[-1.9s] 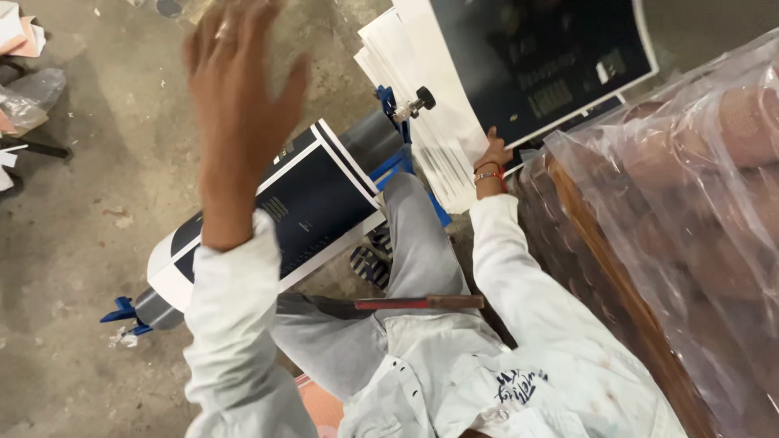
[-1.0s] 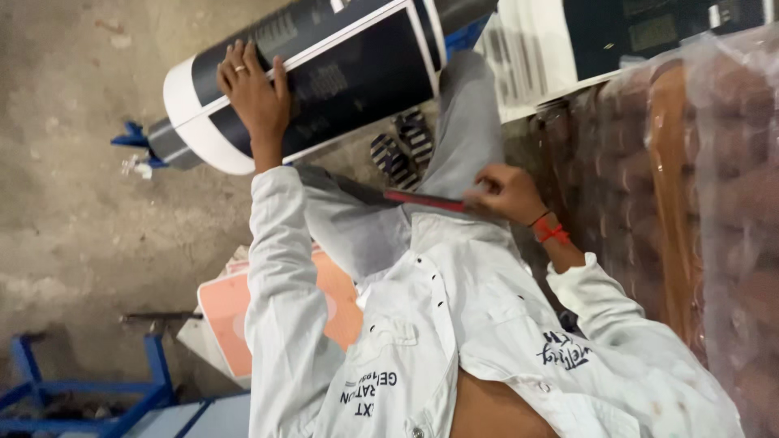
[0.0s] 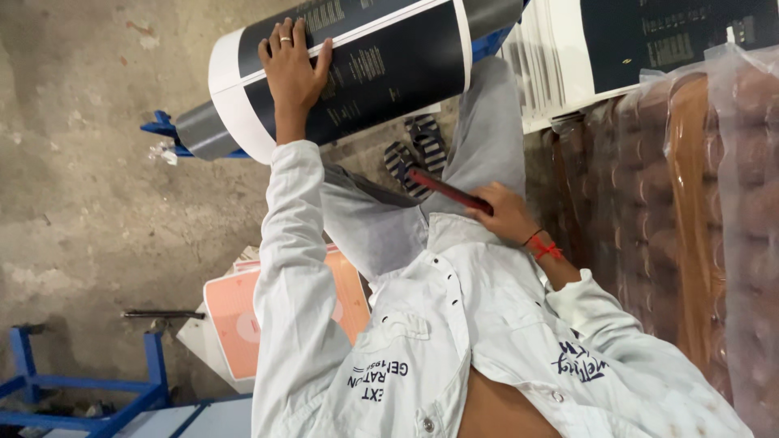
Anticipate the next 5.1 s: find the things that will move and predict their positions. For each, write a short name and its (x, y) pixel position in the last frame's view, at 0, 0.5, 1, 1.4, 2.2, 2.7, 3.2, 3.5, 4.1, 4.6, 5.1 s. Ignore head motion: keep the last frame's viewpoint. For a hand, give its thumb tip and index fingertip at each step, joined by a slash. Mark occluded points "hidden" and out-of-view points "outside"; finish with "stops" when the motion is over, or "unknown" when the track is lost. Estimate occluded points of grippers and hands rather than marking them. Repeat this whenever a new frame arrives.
red-bladed knife with wooden handle: (469, 201) (490, 161) (471, 70) (393, 130) (405, 148) (448, 84) (421, 105) (412, 100) (405, 147) (460, 88) (404, 145)
bundle of navy printed sheets: hidden hidden hidden (358, 30) (358, 44) outside (340, 40) (341, 7) (345, 47) (335, 28) (343, 55)
left hand: (328, 44)/(299, 22) (329, 46)/(300, 26) (335, 44)/(304, 24) (338, 82)/(312, 37) (354, 101)/(319, 54) (306, 26)/(296, 19) (340, 90)/(314, 50) (303, 56)/(291, 24) (334, 106)/(321, 67) (313, 66)/(307, 32) (325, 112)/(316, 71)
right hand: (468, 213)/(473, 200) (497, 167)/(482, 180) (475, 71)/(458, 85) (394, 115)/(386, 133) (395, 128)/(392, 146) (450, 83)/(437, 101) (422, 86)/(414, 103) (415, 97)/(411, 118) (402, 139)/(399, 154) (459, 87)/(448, 104) (398, 139)/(395, 156)

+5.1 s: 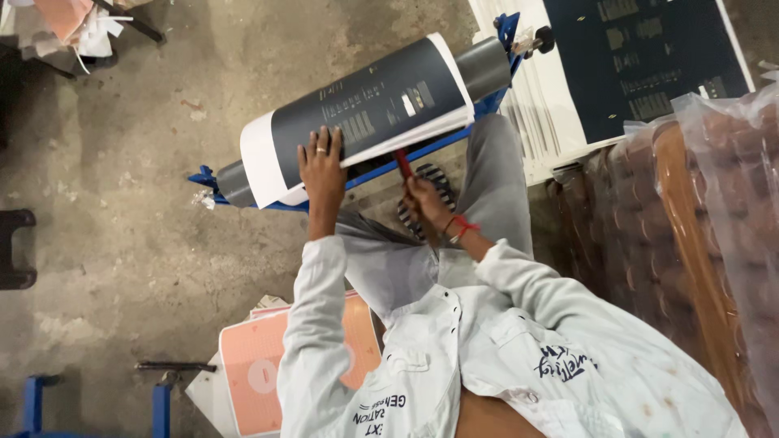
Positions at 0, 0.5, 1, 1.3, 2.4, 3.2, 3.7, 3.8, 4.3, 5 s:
red-bladed knife with wooden handle: (411, 189) (452, 129) (404, 162) (441, 130) (395, 172) (400, 176) (438, 139) (411, 166) (440, 131) (458, 192)
roll of navy printed sheets on grey roller: (358, 124) (354, 134) (351, 132) (351, 130) (349, 135) (352, 134) (350, 139) (351, 137) (353, 139) (356, 141)
bundle of navy printed sheets: (358, 112) (347, 89) (348, 95) (346, 88) (341, 97) (342, 104) (342, 98) (341, 99) (338, 99) (343, 105)
left hand: (342, 159)/(335, 125) (331, 118)/(323, 93) (358, 139)/(328, 102) (336, 114)/(330, 91) (327, 129)/(323, 105) (335, 142)/(322, 114) (329, 135)/(320, 109) (331, 135)/(321, 108) (327, 127)/(317, 104) (321, 132)/(323, 111)
right hand: (406, 181)/(403, 196) (453, 126)/(443, 141) (406, 155)/(407, 172) (437, 126)/(430, 141) (391, 165)/(392, 173) (391, 163)/(395, 173) (424, 133)/(421, 143) (404, 150)/(404, 160) (432, 120)/(428, 132) (452, 187)/(453, 194)

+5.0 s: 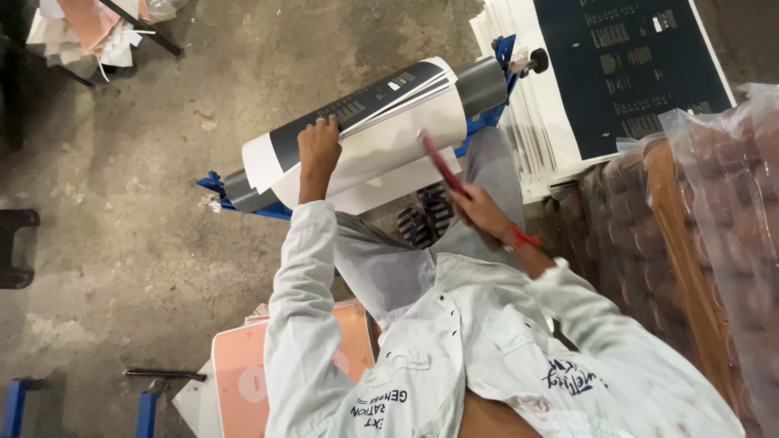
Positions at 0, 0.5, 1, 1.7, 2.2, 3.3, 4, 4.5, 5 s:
red-bladed knife with wooden handle: (460, 191) (474, 243) (491, 247) stops
roll of navy printed sheets on grey roller: (362, 146) (360, 150) (443, 64) stops
bundle of navy printed sheets: (351, 112) (356, 107) (353, 149) (405, 155) (375, 161) (357, 182) (361, 182) (370, 200) (328, 139)
left hand: (328, 137)/(331, 117) (329, 139)/(329, 127) (352, 205)/(354, 177) (324, 222)/(311, 216) (310, 256)/(336, 231) (308, 273)/(316, 266) (289, 274)/(306, 264) (303, 265)/(302, 264) (291, 276)/(270, 273)
right hand: (453, 193)/(453, 200) (482, 245)/(480, 234) (466, 105)/(451, 115) (502, 196)/(500, 184) (445, 202)/(442, 208) (432, 239)/(437, 240) (467, 113)/(471, 106) (448, 133)/(449, 129) (431, 31)/outside

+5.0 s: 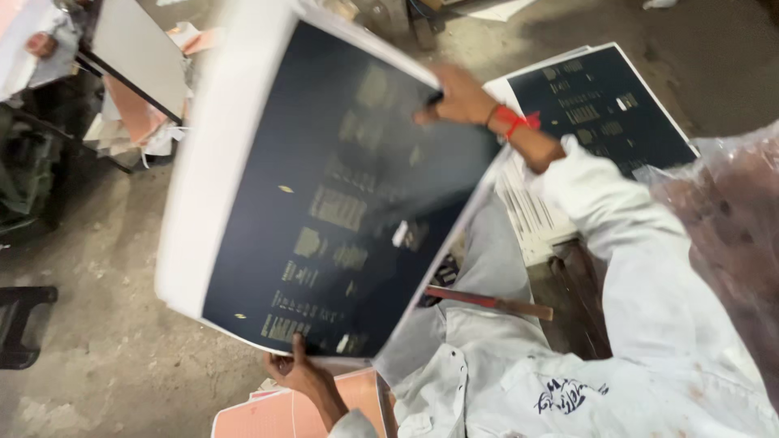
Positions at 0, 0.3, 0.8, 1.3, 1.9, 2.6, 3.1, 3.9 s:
bundle of navy printed sheets: (335, 207) (294, 222) (326, 259) (363, 237) (373, 229) (375, 197) (376, 198) (364, 197)
left hand: (298, 337)/(279, 336) (359, 300)/(362, 279) (399, 300)/(399, 290) (384, 324)/(385, 320) (274, 221)/(237, 225) (257, 293)/(255, 291) (310, 306)/(306, 306) (317, 309)/(323, 305)
right hand: (417, 119)/(419, 83) (393, 125)/(378, 100) (383, 285)/(356, 262) (343, 163)/(341, 158) (444, 232)/(435, 226) (506, 187)/(506, 185) (496, 219)/(506, 204) (452, 155)/(464, 132)

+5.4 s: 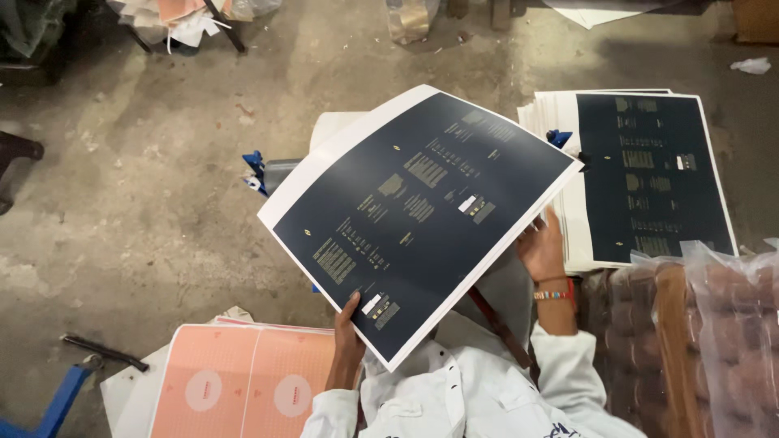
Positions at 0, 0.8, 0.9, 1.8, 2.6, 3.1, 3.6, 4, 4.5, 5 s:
bundle of navy printed sheets: (416, 209) (400, 168) (399, 224) (462, 231) (463, 217) (431, 162) (422, 167) (415, 166) (422, 167) (479, 99)
left hand: (357, 297)/(364, 290) (300, 283)/(305, 271) (282, 293)/(259, 277) (320, 267)/(310, 244) (341, 263)/(321, 253) (336, 259)/(317, 251) (335, 264)/(327, 259) (331, 259)/(317, 252) (327, 236)/(298, 226) (440, 185)/(412, 173)
right hand: (547, 212)/(532, 208) (505, 138)/(490, 111) (474, 197)/(436, 158) (631, 137)/(650, 95) (577, 222)/(582, 210) (539, 220)/(544, 209) (529, 238)/(535, 230) (527, 241)/(535, 233) (539, 235)/(543, 231) (566, 224)/(564, 225)

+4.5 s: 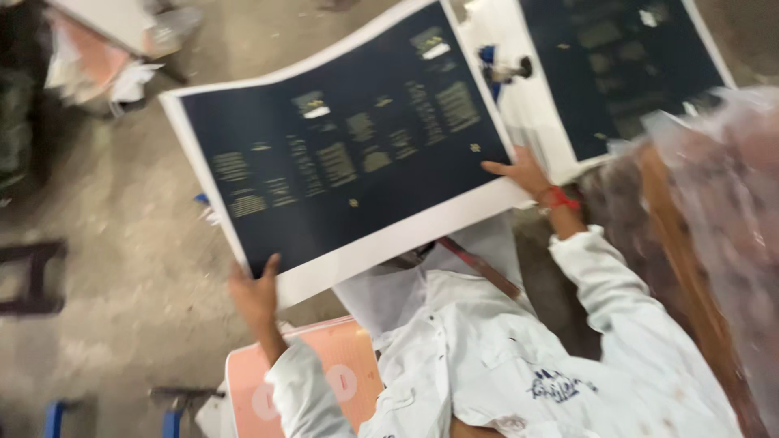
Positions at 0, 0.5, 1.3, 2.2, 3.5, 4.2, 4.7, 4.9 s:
roll of navy printed sheets on grey roller: (339, 131) (339, 131) (339, 131) (353, 137) (359, 155) stops
bundle of navy printed sheets: (347, 146) (357, 61) (683, 34) (591, 51) stops
left hand: (279, 256)/(249, 257) (315, 196)/(275, 200) outside (332, 120)/(323, 116) (452, 208)/(455, 207) (443, 221)/(450, 228) (417, 231)/(419, 218) (385, 229)/(388, 223)
right hand: (485, 168)/(490, 159) (509, 145)/(510, 145) (639, 69)/(647, 71) (571, 134)/(561, 142) (468, 203)/(456, 205) (446, 231)/(438, 228) (453, 224)/(449, 222) (454, 224)/(450, 222)

